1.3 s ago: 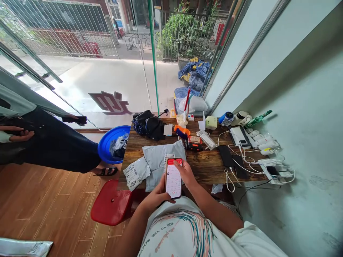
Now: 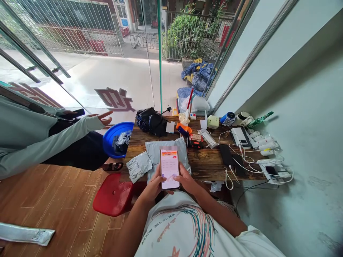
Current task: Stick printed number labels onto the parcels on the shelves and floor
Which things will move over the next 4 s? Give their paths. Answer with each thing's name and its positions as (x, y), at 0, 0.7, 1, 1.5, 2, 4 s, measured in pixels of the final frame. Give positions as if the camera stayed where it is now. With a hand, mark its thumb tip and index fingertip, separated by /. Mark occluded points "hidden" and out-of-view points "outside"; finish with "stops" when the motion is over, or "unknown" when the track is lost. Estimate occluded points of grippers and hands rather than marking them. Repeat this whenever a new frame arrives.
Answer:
left hand: (167, 178)/(161, 160) (166, 192)/(164, 164) (164, 190)/(163, 163) (163, 191)/(162, 163) (162, 191)/(161, 164) (136, 181)/(132, 172)
right hand: (173, 177)/(171, 163) (180, 162)/(173, 164) (183, 180)/(181, 162) (180, 186)/(176, 170) (178, 189)/(172, 177) unknown

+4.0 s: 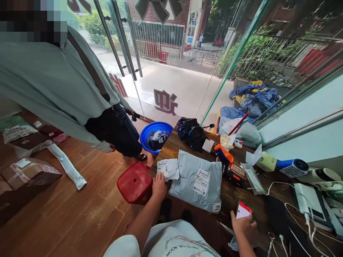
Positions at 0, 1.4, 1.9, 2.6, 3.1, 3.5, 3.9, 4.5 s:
large gray mailer parcel: (197, 181) (197, 181) (197, 181) (197, 181) (198, 177) (200, 176) (200, 175) (172, 154)
small white labeled parcel: (168, 169) (168, 169) (168, 169) (171, 169) (174, 165) (176, 162) (194, 175) (176, 160)
left hand: (164, 184)/(163, 173) (162, 179)/(162, 172) (161, 177)/(162, 171) (165, 183)/(167, 173) unknown

